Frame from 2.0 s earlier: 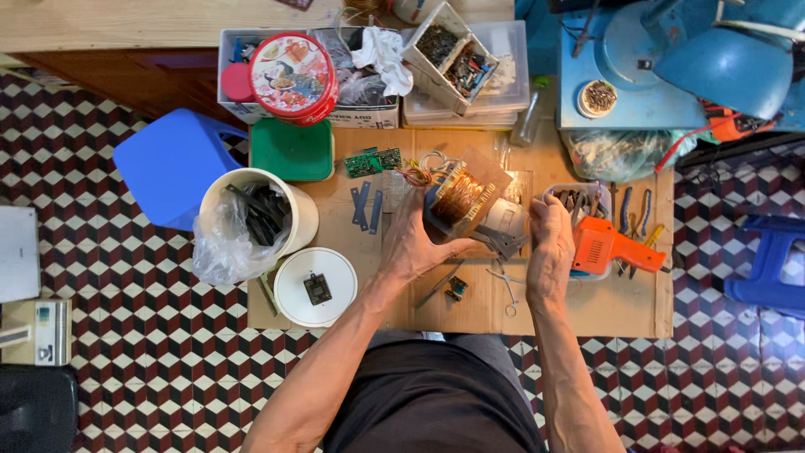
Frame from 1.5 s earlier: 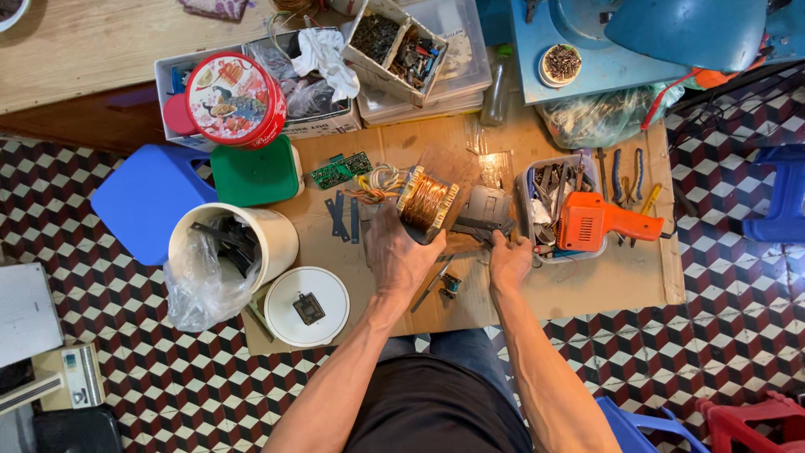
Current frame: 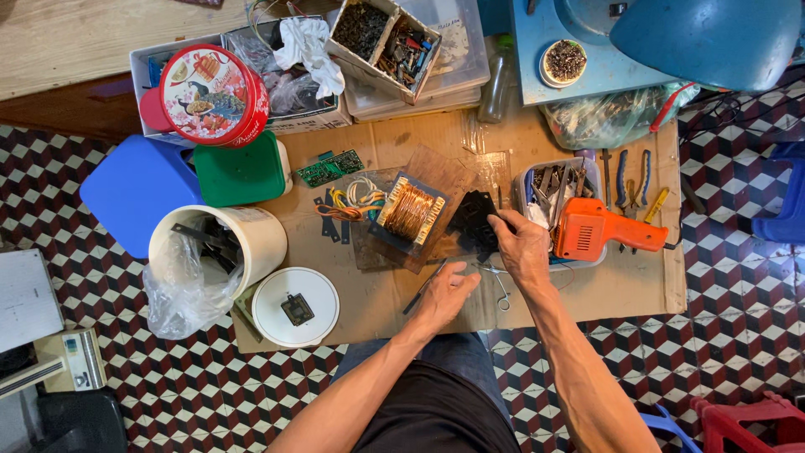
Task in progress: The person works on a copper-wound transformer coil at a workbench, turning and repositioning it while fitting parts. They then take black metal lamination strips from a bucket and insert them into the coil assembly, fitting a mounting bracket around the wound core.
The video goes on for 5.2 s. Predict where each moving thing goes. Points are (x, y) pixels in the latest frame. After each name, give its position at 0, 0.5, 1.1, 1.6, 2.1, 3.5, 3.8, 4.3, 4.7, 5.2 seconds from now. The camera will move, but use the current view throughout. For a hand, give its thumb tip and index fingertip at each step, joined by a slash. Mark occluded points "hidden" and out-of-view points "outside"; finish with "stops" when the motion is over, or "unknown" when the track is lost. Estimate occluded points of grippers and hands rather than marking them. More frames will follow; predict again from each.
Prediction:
stack of black E-shaped laminations: (475, 224) (511, 230) (492, 283) (473, 299) (438, 306) (339, 315) (338, 312) (356, 261) (362, 250) (356, 239)
black E-shaped lamination: hidden hidden hidden hidden hidden hidden (405, 321) (458, 323) stops
left hand: (476, 278)/(462, 264) (459, 261)/(462, 259) (447, 288)/(456, 293) (413, 301)/(430, 305) (359, 285)/(360, 276) (307, 322)/(328, 313) (327, 310)/(341, 305) (347, 261)/(353, 258) (353, 247)/(358, 245) (331, 256)/(342, 246)
right hand: (492, 219)/(497, 215) (527, 233)/(524, 232) (514, 289)/(509, 290) (493, 304)/(490, 295) (459, 312)/(455, 309) (371, 306)/(376, 303) (413, 322)/(410, 320) (474, 325)/(467, 323) (476, 323)/(470, 320) (470, 319)/(464, 316)

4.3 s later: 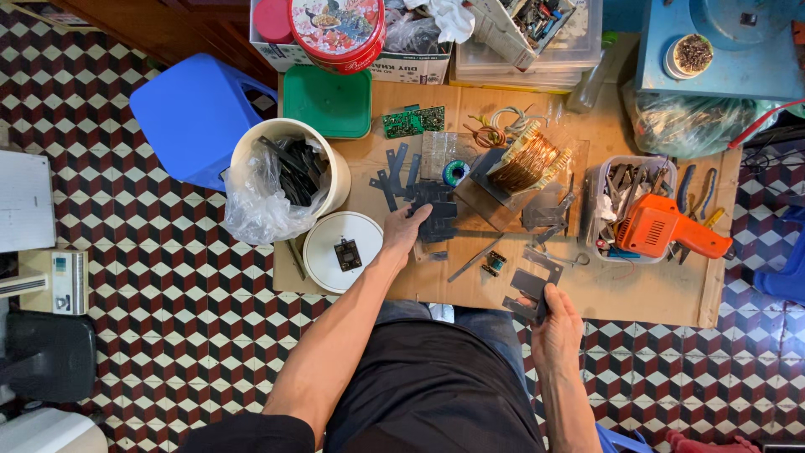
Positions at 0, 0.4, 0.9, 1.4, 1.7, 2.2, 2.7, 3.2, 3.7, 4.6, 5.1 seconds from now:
copper-wound transformer coil: (525, 161) (525, 161) (525, 161) (525, 161) (525, 161) (525, 161) (525, 161) (525, 161) (525, 161) (509, 154) (511, 152)
stack of black E-shaped laminations: (434, 211) (438, 203) (434, 191) (456, 196) stops
black E-shaped lamination: (533, 284) (533, 284) (527, 281) (575, 224) (573, 205) (553, 222) (523, 248) (512, 252) (498, 245) (550, 197) (539, 184)
black E-shaped lamination: hidden hidden hidden (424, 169) (445, 152) (451, 139) (446, 222) (450, 238) (453, 204) (471, 163) (478, 172)
left hand: (426, 210)/(427, 210) (430, 199)/(433, 200) (407, 204)/(415, 198) (406, 147)/(414, 149) (436, 137)/(437, 125) (445, 127)/(451, 120) (452, 200)/(454, 177) (464, 211)/(470, 177) (446, 173)/(448, 161) (480, 125)/(488, 116) (478, 148)/(480, 140)
right hand: (552, 288)/(542, 286) (553, 286)/(544, 284) (547, 282)/(538, 280) (591, 234)/(587, 223) (587, 212)/(585, 207) (569, 233)/(565, 228) (540, 246)/(550, 206) (530, 247)/(540, 207) (511, 239)/(518, 198) (557, 212)/(582, 182) (543, 192)/(543, 186)

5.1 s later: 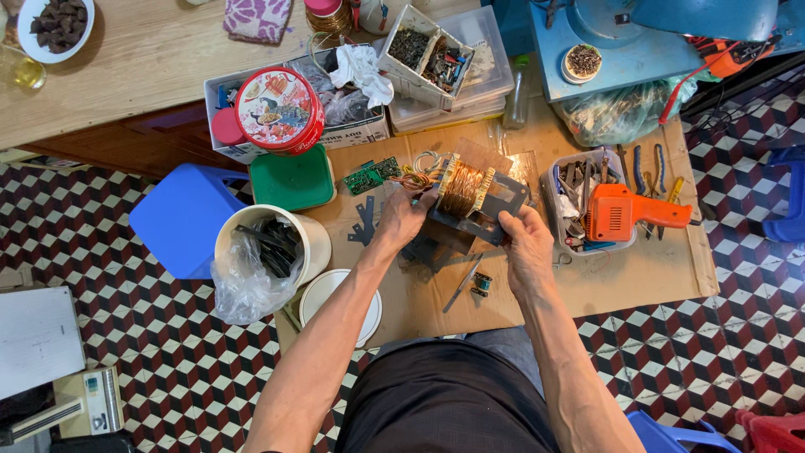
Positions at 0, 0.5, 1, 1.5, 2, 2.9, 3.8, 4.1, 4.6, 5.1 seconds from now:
black E-shaped lamination: (498, 208) (488, 201) (465, 216) hidden hidden hidden hidden hidden hidden hidden
black E-shaped lamination: hidden hidden hidden hidden (518, 224) (513, 213) (527, 204) (517, 195) (511, 195) (516, 189)
black E-shaped lamination: hidden hidden hidden hidden hidden (393, 206) (430, 189) (429, 189) (427, 189) (442, 198)
left hand: (432, 191)/(434, 184) (434, 193)/(434, 188) (428, 195)/(433, 193) (424, 202)/(426, 200) (424, 272)/(425, 285) (395, 213)/(399, 210) (416, 185)/(421, 192) (416, 191)/(422, 189) (413, 188)/(422, 188) (435, 187)/(435, 182)
right hand: (503, 213)/(503, 208) (490, 201)/(485, 189) (483, 206)/(475, 192) (489, 203)/(480, 200) (450, 255)/(447, 265) (500, 225)/(516, 206) (548, 208)/(541, 203) (533, 202)/(529, 192) (523, 199)/(520, 190) (532, 196)/(528, 188)

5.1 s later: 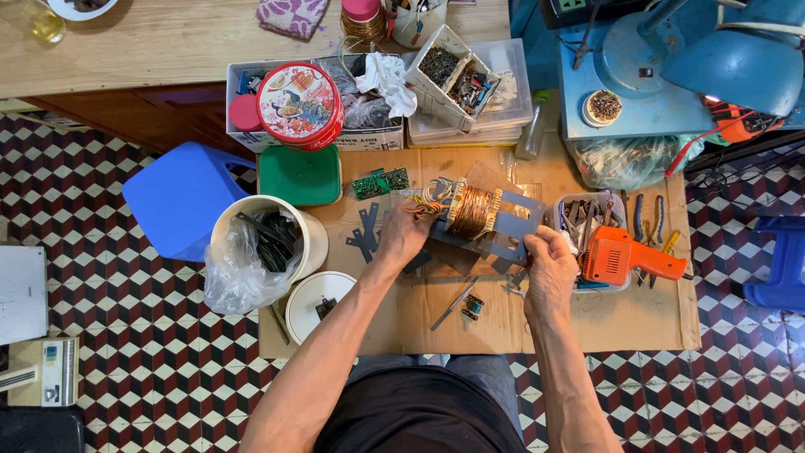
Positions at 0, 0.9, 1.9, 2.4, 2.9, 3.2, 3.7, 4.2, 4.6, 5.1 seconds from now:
copper-wound transformer coil: (473, 211) (471, 213) (446, 217) (463, 219) (474, 217) stops
black E-shaped lamination: (516, 226) (506, 226) (468, 231) (467, 231) hidden hidden hidden hidden hidden hidden
black E-shaped lamination: (441, 224) (447, 235) (420, 243) (426, 244) hidden hidden hidden hidden hidden hidden
black E-shaped lamination: hidden hidden hidden hidden (502, 256) (502, 256) (502, 256) (500, 257) (515, 278) (452, 342)
black E-shaped lamination: hidden hidden hidden hidden hidden hidden (395, 246) (394, 239) (372, 234) (402, 319)
left hand: (436, 212)/(436, 206) (441, 220)/(431, 215) (416, 229)/(417, 223) (418, 221)/(424, 222) (376, 228)/(383, 225) (409, 285)/(400, 266) (403, 260)/(378, 249) (386, 237)/(388, 245) (359, 233)/(355, 230) (412, 298)/(422, 291)
right hand: (530, 236)/(527, 228) (520, 231)/(519, 222) (489, 239)/(487, 230) (478, 241)/(485, 231) (518, 256)/(526, 249) (484, 271)/(505, 253) (488, 268)/(500, 245) (505, 245)/(506, 233) (527, 275)/(522, 281) (449, 316)/(442, 306)

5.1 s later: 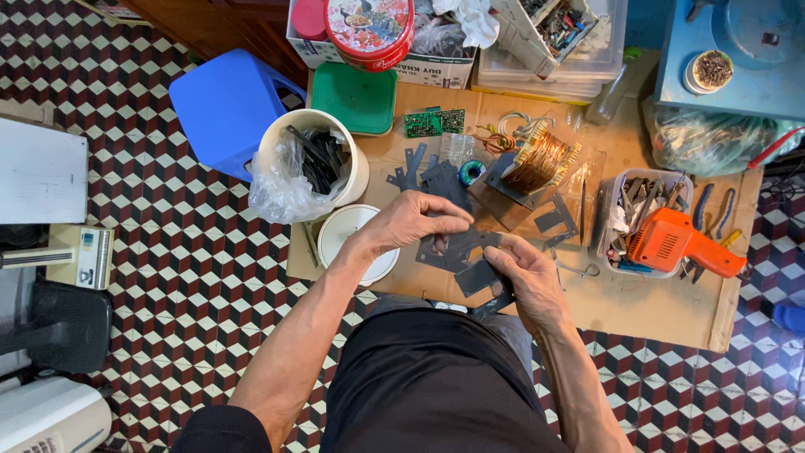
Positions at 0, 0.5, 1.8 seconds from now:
black E-shaped lamination: (487, 279) (478, 258) (569, 193)
black E-shaped lamination: (448, 244) (454, 195) (500, 174)
left hand: (464, 224)/(472, 222) (426, 180)/(439, 177) (496, 157)/(496, 151)
right hand: (493, 252)/(486, 242) (496, 245)/(485, 231) (585, 193)/(585, 183)

